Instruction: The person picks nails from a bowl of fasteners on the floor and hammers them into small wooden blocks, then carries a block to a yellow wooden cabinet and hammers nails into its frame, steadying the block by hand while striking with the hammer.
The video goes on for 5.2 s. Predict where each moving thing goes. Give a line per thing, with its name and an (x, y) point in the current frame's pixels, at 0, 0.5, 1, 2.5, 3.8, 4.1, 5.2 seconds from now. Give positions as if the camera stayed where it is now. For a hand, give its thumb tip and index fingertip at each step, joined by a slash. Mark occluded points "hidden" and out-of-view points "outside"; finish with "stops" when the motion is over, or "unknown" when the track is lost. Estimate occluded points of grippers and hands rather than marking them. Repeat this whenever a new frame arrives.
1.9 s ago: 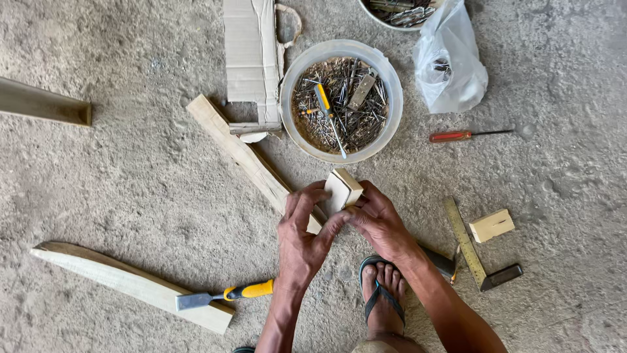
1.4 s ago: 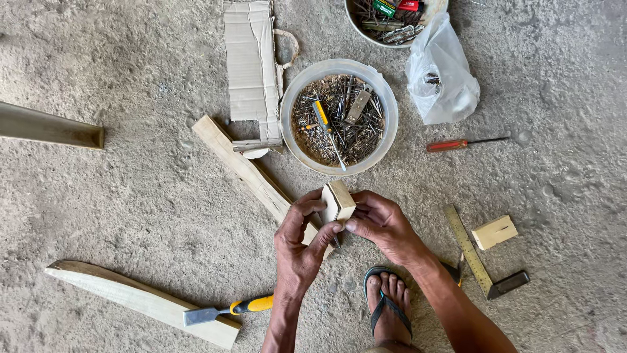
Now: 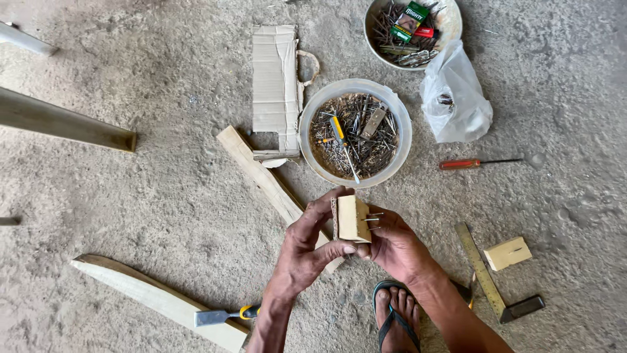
small wooden block with several nails: (354, 219) (348, 219) (345, 221) (340, 159) (607, 143) outside hidden
small cardboard piece: (335, 218) (330, 217) (330, 218) hidden outside outside outside
left hand: (353, 250)/(341, 192) (344, 249)/(339, 200) (341, 247)/(342, 204) (323, 188)/(326, 160) (626, 201)/outside outside outside
right hand: (378, 227)/(353, 210) (369, 221)/(350, 215) (364, 226)/(349, 223) (340, 172)/(329, 138) outside outside outside

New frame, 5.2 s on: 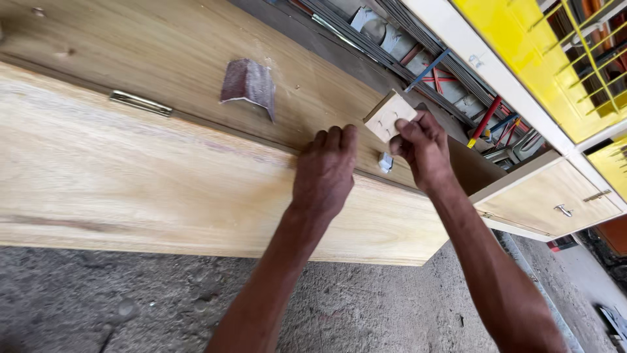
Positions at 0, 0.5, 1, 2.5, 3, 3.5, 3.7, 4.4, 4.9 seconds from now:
small wooden block with several nails: (390, 117) hidden hidden (341, 131) stops
metal try square: outside outside outside (470, 290) (521, 119) (487, 70) (489, 64) stops
short orange pencil: outside outside outside hidden (401, 150) (401, 104) (391, 110) (437, 88) (439, 105)
right hand: (400, 124)/(404, 124) (289, 178)/(289, 176) (277, 267)/(276, 256) (507, 282)/(485, 274) (531, 131)/(546, 121) (503, 83)/(524, 85) (509, 85)/(537, 90) (507, 83)/(536, 90) (500, 81)/(528, 89)

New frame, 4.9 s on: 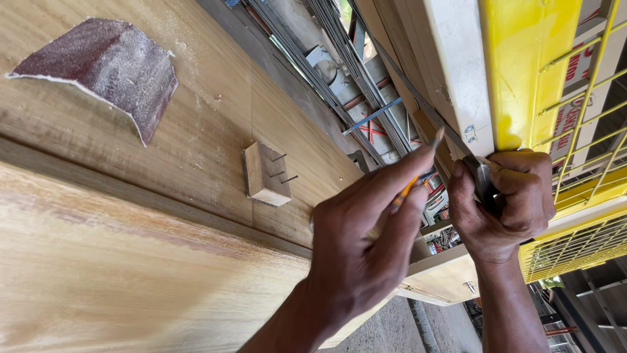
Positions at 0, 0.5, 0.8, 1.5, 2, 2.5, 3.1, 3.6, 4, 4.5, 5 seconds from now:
small wooden block with several nails: (267, 175) (267, 175) (267, 175) (267, 175) (243, 167) (237, 163) hidden hidden hidden hidden hidden
metal try square: (456, 140) (455, 140) (416, 212) (326, 192) (329, 200) (329, 200) hidden hidden hidden hidden hidden
short orange pencil: (411, 182) (415, 179) (271, 136) (122, 134) hidden hidden hidden hidden hidden hidden hidden
left hand: (418, 201)/(424, 157) (407, 181)/(411, 140) (279, 128)/(278, 125) (239, 217)/(239, 133) (203, 210)/(222, 108) (186, 209)/(196, 97) unknown
right hand: (462, 162)/(491, 179) (460, 159)/(486, 176) (412, 204)/(422, 207) (324, 229)/(331, 216) outside outside unknown

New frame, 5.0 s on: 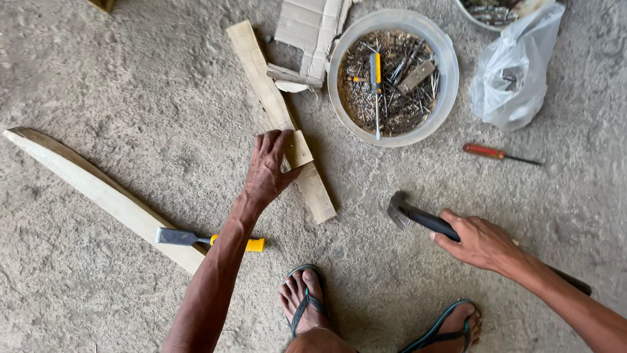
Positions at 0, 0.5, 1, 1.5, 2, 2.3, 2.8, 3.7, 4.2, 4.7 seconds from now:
black-handled claw hammer: (460, 233) (357, 196) (354, 181) (352, 186) (360, 198) (351, 196) (342, 209) (350, 195) (350, 192) (349, 209)
left hand: (298, 172)/(289, 130) (309, 174)/(298, 132) (312, 173)/(300, 129) (312, 174)/(298, 131) (313, 172)/(301, 132) (311, 169)/(296, 126) (310, 171)/(299, 130) (313, 167)/(300, 128) (316, 168)/(298, 128) (315, 158)/(299, 126)
right hand: (438, 240)/(445, 231) (352, 198)/(352, 196) (343, 182)/(350, 180) (348, 193)/(351, 192) (358, 214)/(354, 215) (343, 195)/(348, 197) (348, 196)/(339, 216) (346, 204)/(345, 201) (347, 199)/(349, 194) (335, 214)/(351, 207)

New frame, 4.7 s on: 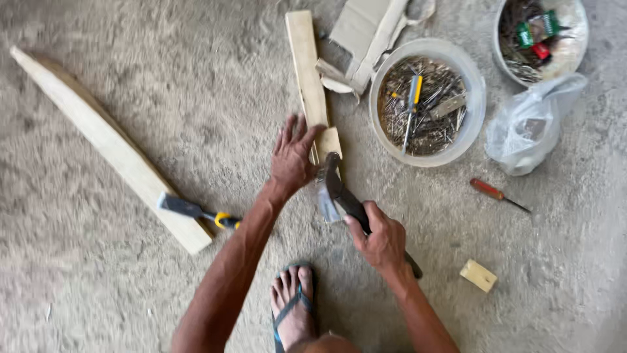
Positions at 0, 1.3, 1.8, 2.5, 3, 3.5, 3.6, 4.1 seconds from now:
small wooden block with several nails: (328, 144) (322, 144) (316, 140) (372, 236) (371, 245) (337, 192) (329, 187) (356, 230)
small cardboard piece: hidden hidden hidden (377, 243) (382, 254) (411, 210) (407, 213) (366, 239)
black-handled claw hammer: (361, 216) (386, 212) (381, 240) (477, 321) stops
left hand: (330, 160)/(323, 126) (327, 166)/(319, 125) (313, 161)/(311, 121) (360, 256)/(374, 221) (354, 261)/(371, 223) (327, 208)/(343, 184) (323, 203)/(334, 182) (349, 257)/(364, 211)
right hand: (348, 218)/(360, 215) (380, 208)/(372, 213) (371, 239)/(386, 229) (364, 263)/(398, 222) (376, 278)/(416, 244) (397, 218)/(418, 196) (391, 220)/(411, 198) (356, 262)/(378, 221)

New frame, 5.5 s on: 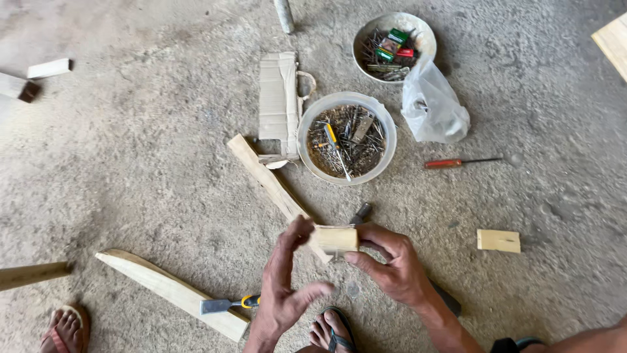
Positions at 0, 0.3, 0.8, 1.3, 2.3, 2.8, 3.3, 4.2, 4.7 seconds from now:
small wooden block with several nails: (338, 239) (343, 233) (352, 231) (349, 228) (350, 203) (345, 209) (336, 150) outside outside
left hand: (336, 280)/(302, 220) (326, 253)/(317, 225) (340, 250)/(327, 219) (336, 250)/(326, 221) (331, 220)/(323, 200) (327, 218)/(324, 205) (327, 170)/(313, 159) outside outside
right hand: (347, 256)/(342, 242) (355, 251)/(345, 231) (366, 242)/(359, 207) (365, 239)/(358, 208) (365, 201)/(359, 178) (360, 205)/(353, 184) (360, 157)/(355, 134) outside outside

